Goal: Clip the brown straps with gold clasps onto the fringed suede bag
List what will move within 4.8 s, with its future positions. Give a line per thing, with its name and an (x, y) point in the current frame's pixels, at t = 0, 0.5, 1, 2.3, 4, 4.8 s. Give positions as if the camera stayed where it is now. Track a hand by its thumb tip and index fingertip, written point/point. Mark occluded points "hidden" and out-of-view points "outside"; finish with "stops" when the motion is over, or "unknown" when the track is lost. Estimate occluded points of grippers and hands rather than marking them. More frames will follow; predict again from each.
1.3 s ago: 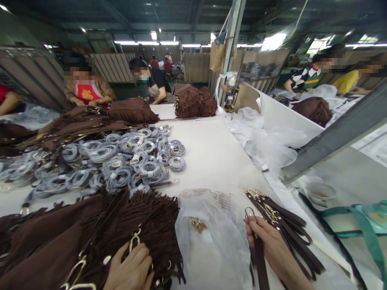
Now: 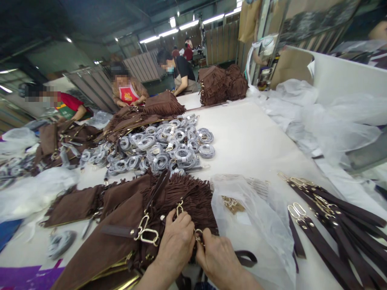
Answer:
brown strap with gold clasps: (203, 256) (205, 256) (205, 255) (204, 258) (203, 245) hidden
brown fringed suede bag: (142, 230) (142, 228) (143, 228) (141, 228) (125, 242) (137, 229)
left hand: (192, 229)/(194, 236) (193, 232)/(194, 235) (190, 232)/(192, 237) (188, 232)/(191, 237) (153, 254)/(141, 227) unknown
right hand: (202, 241)/(200, 244) (204, 233)/(202, 236) (200, 232)/(200, 241) (202, 233)/(197, 237) (200, 251)/(208, 256) (227, 187)/(229, 198)

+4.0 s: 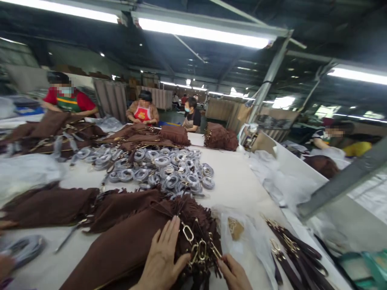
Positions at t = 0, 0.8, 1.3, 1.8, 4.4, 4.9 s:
brown fringed suede bag: (145, 246) (156, 236) (156, 236) (156, 236) (142, 245) (147, 240)
right hand: (218, 259)/(220, 269) (231, 213)/(230, 224) unknown

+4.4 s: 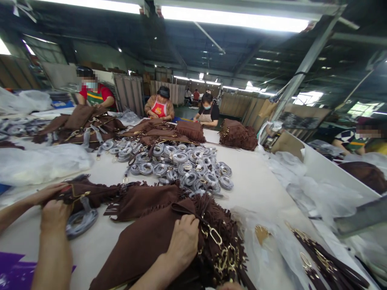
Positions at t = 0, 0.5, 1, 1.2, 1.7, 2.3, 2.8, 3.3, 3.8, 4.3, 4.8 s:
brown fringed suede bag: (166, 242) (172, 236) (173, 237) (173, 237) (174, 236) (173, 236) (174, 235) stops
small white strip: hidden hidden hidden (209, 237) (208, 236) (206, 238) (207, 239) (207, 238) (209, 233) (204, 226) (203, 229)
left hand: (195, 228)/(202, 226) (203, 236)/(203, 236) (203, 235)/(205, 243) (200, 235)/(203, 240) (201, 236)/(203, 239) (201, 236)/(202, 239) (200, 236)/(202, 237) (200, 237)/(203, 233) (202, 216)/(199, 219) (199, 215)/(196, 217) (199, 215)/(196, 217)

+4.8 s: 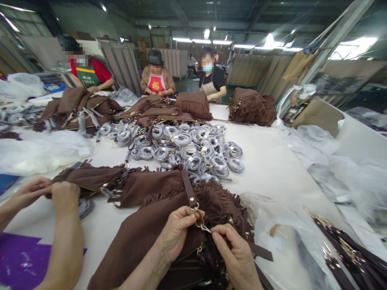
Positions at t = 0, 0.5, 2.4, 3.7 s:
small white strip: (207, 230) (205, 229) (196, 246) (186, 247)
left hand: (200, 217)/(197, 216) (204, 220)/(201, 220) (179, 249)/(173, 256) (181, 244)/(182, 249)

